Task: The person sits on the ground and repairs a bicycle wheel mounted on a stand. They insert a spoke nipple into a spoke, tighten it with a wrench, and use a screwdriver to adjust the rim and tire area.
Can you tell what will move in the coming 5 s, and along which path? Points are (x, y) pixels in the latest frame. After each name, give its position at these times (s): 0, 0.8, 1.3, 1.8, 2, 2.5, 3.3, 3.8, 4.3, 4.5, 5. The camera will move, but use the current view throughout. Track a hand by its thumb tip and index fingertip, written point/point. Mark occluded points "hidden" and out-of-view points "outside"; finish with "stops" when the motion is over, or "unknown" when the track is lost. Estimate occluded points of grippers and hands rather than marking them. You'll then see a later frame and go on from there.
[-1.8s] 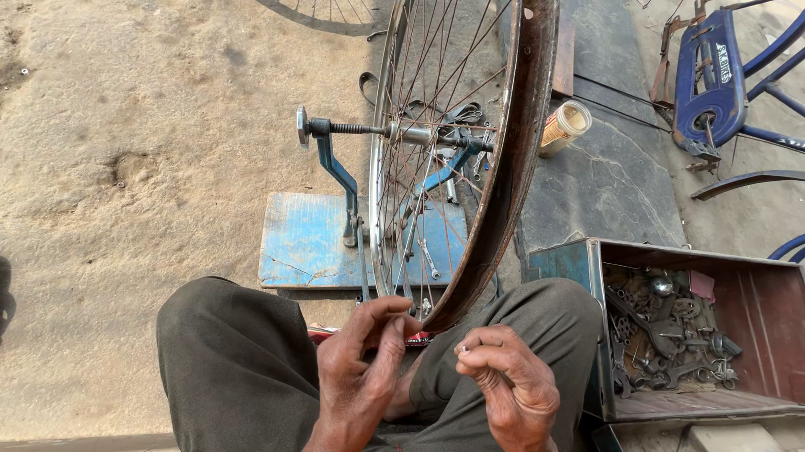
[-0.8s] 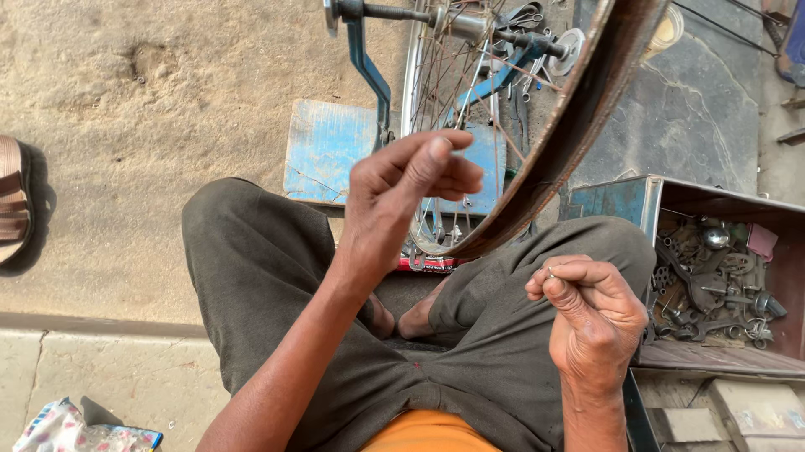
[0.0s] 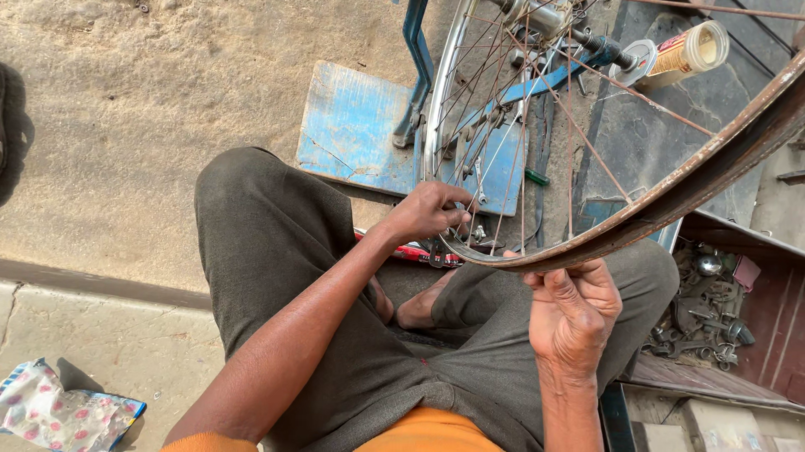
rusty spoked bicycle wheel without tire: (579, 69) (655, 99) (696, 83) (686, 78) (666, 74) (694, 60) (705, 19) outside outside outside outside
small silver spoke nipple: hidden (674, 298) (711, 280) (716, 278) (695, 293) (659, 258) (686, 226) (706, 217) (716, 195) (725, 189) hidden
shiny silver spoke: (518, 113) (590, 134) (624, 126) (616, 127) (616, 127) (634, 120) (652, 95) (667, 87) (673, 70) (679, 66) (677, 60)
left hand: (469, 218)/(477, 209) (585, 204)/(589, 188) (624, 178)/(600, 193) (614, 206)/(618, 203) (619, 211)/(617, 196) (642, 202)/(638, 186) (668, 179)/(667, 167) (684, 173)/(682, 163) (694, 159)/(689, 149) (699, 148)/(695, 139) (699, 144)/(694, 137)
right hand: (572, 270)/(572, 260) (699, 308)/(706, 305) (710, 297)/(722, 299) (709, 291)/(724, 290) (686, 287)/(705, 290) (645, 270)/(676, 267) (676, 230)/(719, 221) (694, 223)/(733, 202) (707, 197)/(751, 177) (712, 191)/(759, 172) (707, 184)/(742, 165)

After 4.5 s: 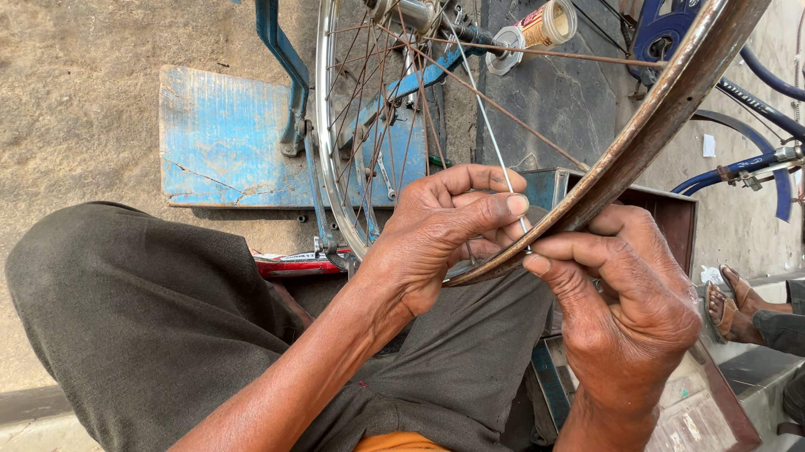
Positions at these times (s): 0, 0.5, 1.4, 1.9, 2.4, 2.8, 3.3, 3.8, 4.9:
rusty spoked bicycle wheel without tire: (506, 75) (506, 64) (527, 52) outside outside outside outside outside (585, 65)
left hand: (512, 202)/(514, 182) (512, 199)/(512, 181) (504, 237)/(507, 198) (453, 153)/(482, 139) (436, 52)/(457, 42) (474, 39)/(490, 27) outside outside outside
right hand: (521, 251)/(548, 235) (518, 243)/(537, 229) (545, 257)/(563, 248) (532, 190)/(551, 180) (570, 69)/outside (596, 45)/outside outside outside (692, 16)/outside

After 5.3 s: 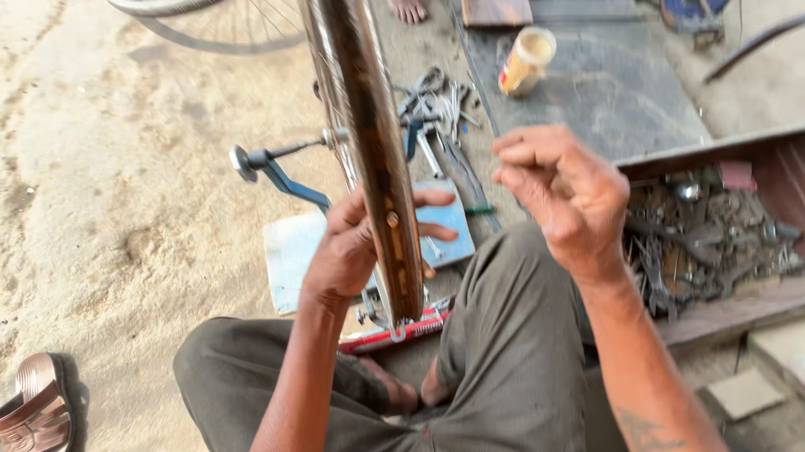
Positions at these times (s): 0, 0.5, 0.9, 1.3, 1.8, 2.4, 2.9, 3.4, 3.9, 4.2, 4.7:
rusty spoked bicycle wheel without tire: (365, 138) (349, 129) (345, 121) (341, 118) (349, 120) (368, 123) (341, 121) (370, 117) (340, 82) (410, 51) (458, 39)
left hand: (376, 207)/(409, 191) (386, 213)/(419, 196) (379, 201)/(417, 185) (378, 211)/(415, 192) (390, 252)/(429, 241) (406, 303)/(419, 303) (405, 303)/(419, 303) (401, 302)/(418, 301) (391, 154)/(372, 148) (465, 122)/(448, 108) (515, 113)/(484, 102)
right hand: (498, 167)/(498, 155) (483, 173)/(479, 162) (429, 220)/(424, 203) (435, 203)/(427, 190) (466, 139)/(455, 127) (406, 53)/outside (366, 66)/outside (399, 157)/(368, 85) (439, 216)/(432, 175) (475, 211)/(464, 172) (497, 213)/(495, 169)

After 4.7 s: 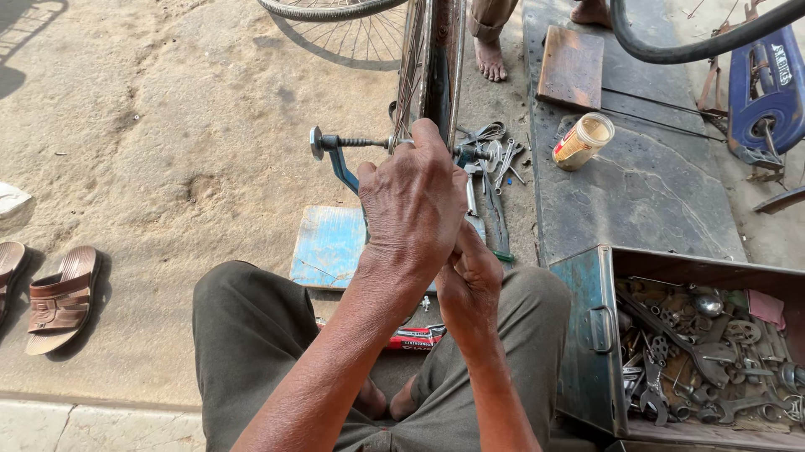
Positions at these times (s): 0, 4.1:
rusty spoked bicycle wheel without tire: (428, 107) (415, 79)
left hand: (456, 172)/(432, 156) (355, 70)/(362, 66)
right hand: (428, 245)/(436, 210) outside

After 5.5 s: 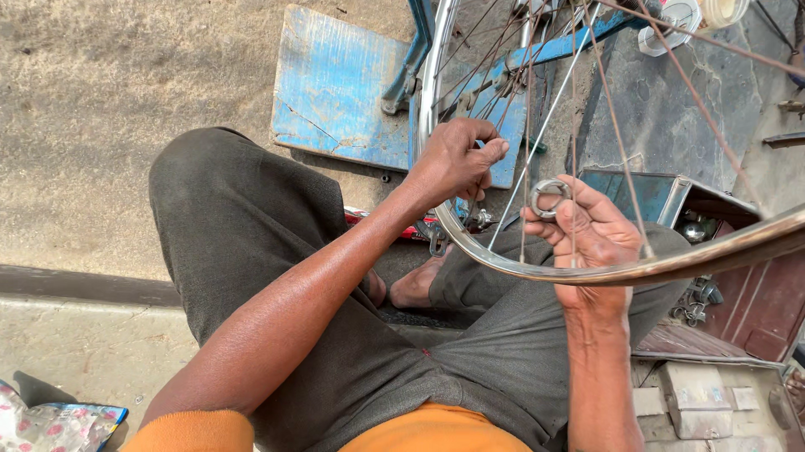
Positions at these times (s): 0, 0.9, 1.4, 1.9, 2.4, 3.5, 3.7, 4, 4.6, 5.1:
rusty spoked bicycle wheel without tire: (604, 82) (604, 82) (604, 82) (584, 106) (588, 109) (595, 93) (594, 93) (610, 90) (618, 82) (620, 79)
ring-shaped metal spoke wrench: (550, 200) (545, 190) (505, 213) (500, 230) (503, 234) (503, 232) (501, 227) (513, 228) stops
left hand: (505, 143)/(492, 163) (512, 159)/(509, 171) (525, 171)/(510, 191) (525, 210)/(505, 219) (514, 211)/(507, 221) (546, 222)/(496, 211) (528, 207)/(495, 214) (523, 212)/(530, 209) (535, 221)/(520, 226) (534, 228)/(512, 220)
right hand: (578, 216)/(570, 194) (564, 192)/(556, 174) (526, 218)/(524, 201) (516, 231)/(523, 221) (515, 229)/(504, 217) (542, 233)/(515, 223) (530, 228)/(505, 213) (539, 224)/(512, 212) (541, 232)/(514, 207) (541, 238)/(520, 222)

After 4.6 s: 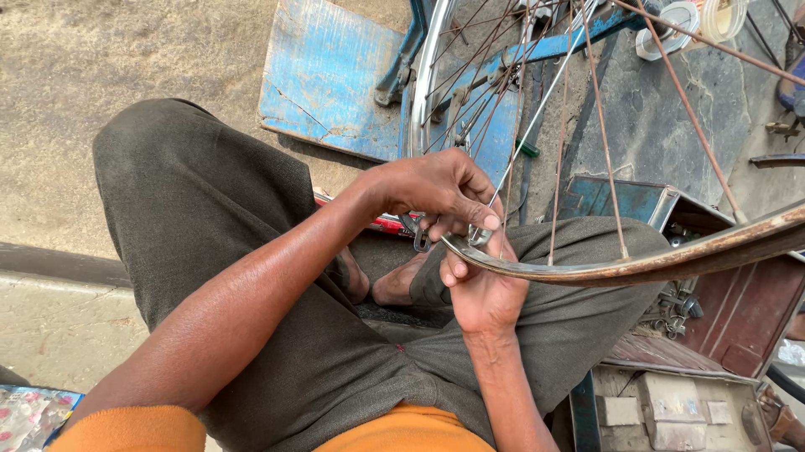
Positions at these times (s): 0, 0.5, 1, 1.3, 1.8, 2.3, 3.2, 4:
right hand: (504, 237)/(480, 209) (506, 243)/(486, 225) (500, 234)/(484, 212) stops

